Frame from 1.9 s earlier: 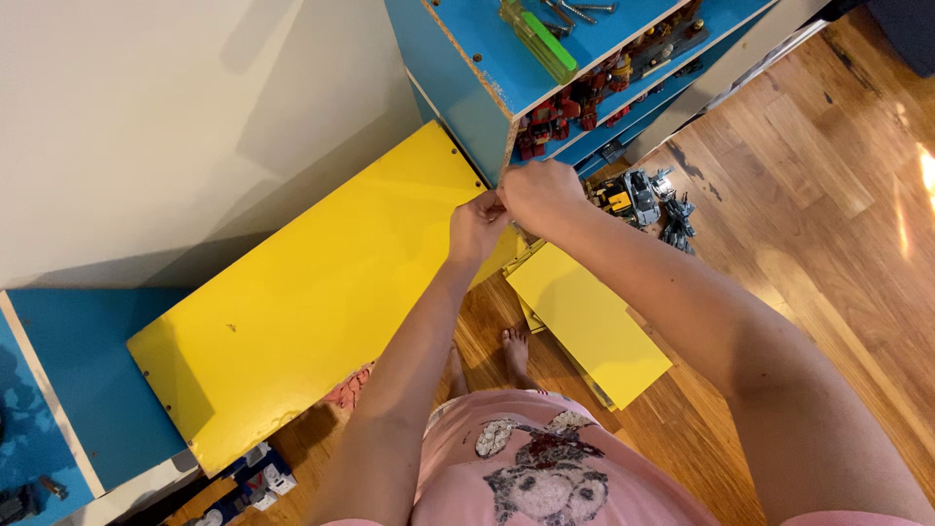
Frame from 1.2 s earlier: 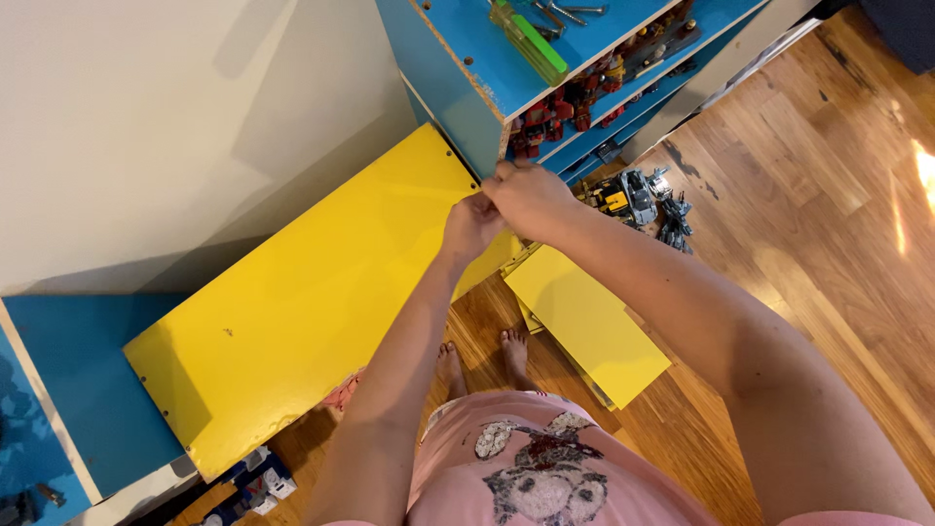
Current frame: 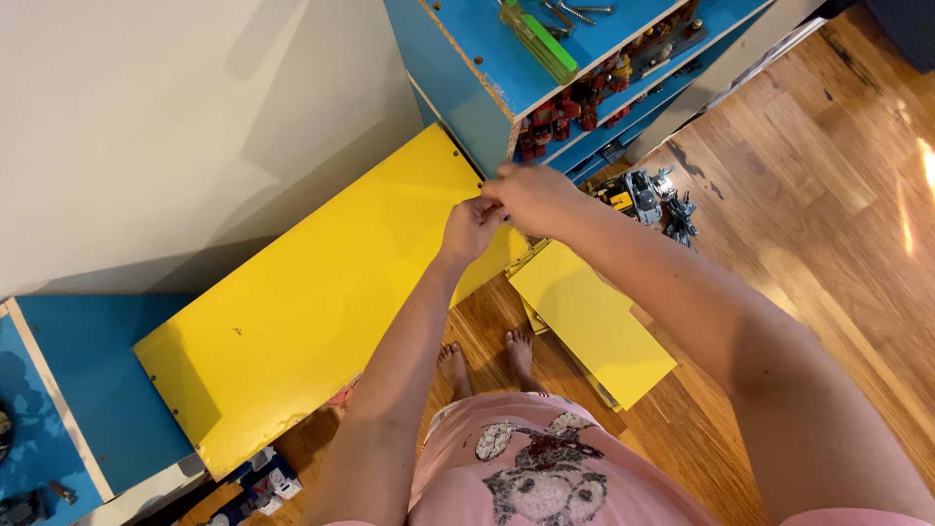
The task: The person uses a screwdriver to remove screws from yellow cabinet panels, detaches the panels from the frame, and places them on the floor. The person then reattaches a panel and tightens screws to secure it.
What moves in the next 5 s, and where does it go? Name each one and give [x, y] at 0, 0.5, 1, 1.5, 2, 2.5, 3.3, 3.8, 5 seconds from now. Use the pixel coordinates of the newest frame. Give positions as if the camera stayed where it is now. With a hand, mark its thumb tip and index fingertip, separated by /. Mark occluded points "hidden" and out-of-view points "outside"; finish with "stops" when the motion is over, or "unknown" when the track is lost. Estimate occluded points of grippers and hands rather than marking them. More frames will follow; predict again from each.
black-handled screwdriver: [508, 198] [514, 204] [520, 209] [527, 202] [514, 205] [511, 207] hidden hidden [510, 215]
right hand: [516, 219]/[494, 201] [524, 217]/[503, 204] [525, 202]/[533, 195] [534, 194]/[543, 186] [521, 195]/[527, 185] [518, 196]/[522, 186] [501, 201]/[523, 197] [499, 214]/[495, 197] [530, 221]/[509, 209]

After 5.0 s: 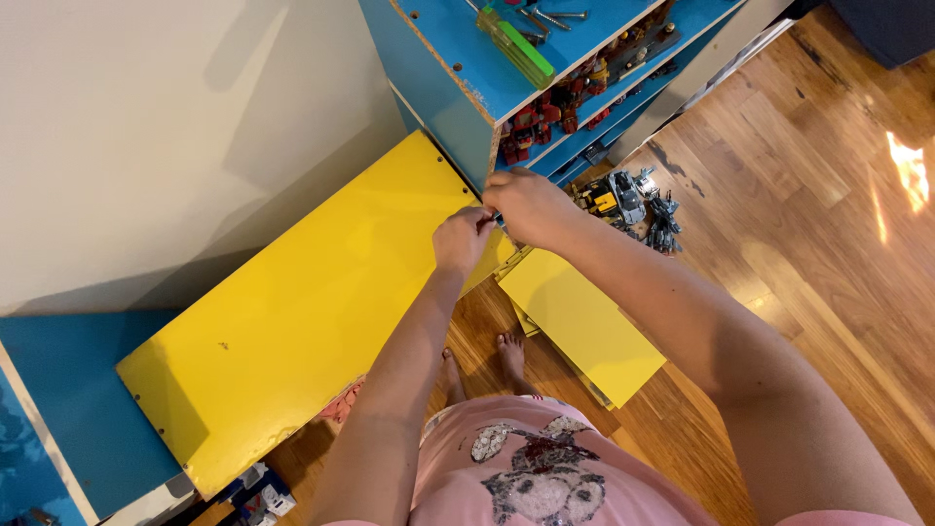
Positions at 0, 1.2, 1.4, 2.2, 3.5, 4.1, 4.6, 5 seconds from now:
black-handled screwdriver: [497, 218] [495, 199] hidden hidden [621, 121] [549, 205] [471, 195] hidden
left hand: [493, 222]/[487, 218] [493, 220]/[484, 217] [497, 220]/[489, 220] [496, 221]/[490, 216] [576, 86]/[580, 65] [469, 192]/[468, 189] [445, 218]/[442, 201] [435, 215]/[436, 199]
right hand: [517, 223]/[496, 212] [486, 213]/[504, 193] [495, 217]/[478, 198] [503, 221]/[485, 209] [635, 137]/[642, 136] [569, 211]/[562, 196] [480, 198]/[475, 180] [459, 172]/[454, 153]

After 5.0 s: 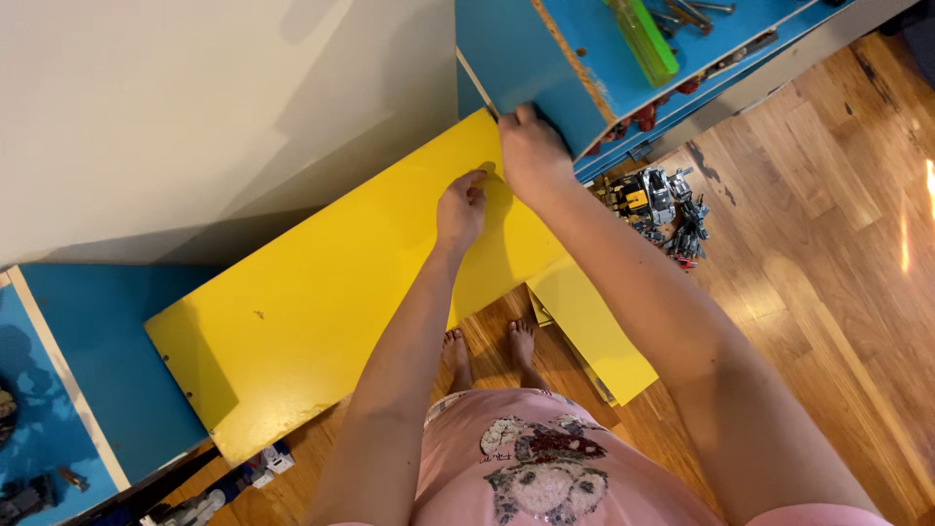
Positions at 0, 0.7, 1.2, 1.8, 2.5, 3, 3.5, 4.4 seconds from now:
black-handled screwdriver: hidden hidden hidden hidden [562, 182] [586, 241] [591, 245] [564, 161]
left hand: [479, 191]/[481, 174] [482, 191]/[487, 174] [505, 147]/[507, 128] [515, 154]/[502, 111] [521, 185]/[515, 142] [511, 188]/[513, 161] [513, 192]/[518, 165] [547, 172]/[560, 159]
right hand: [515, 149]/[512, 129] [512, 145]/[511, 124] [512, 134]/[513, 134] [496, 137]/[502, 117] [582, 212]/[587, 199] [612, 255]/[601, 253] [616, 263]/[608, 262] [559, 165]/[574, 169]

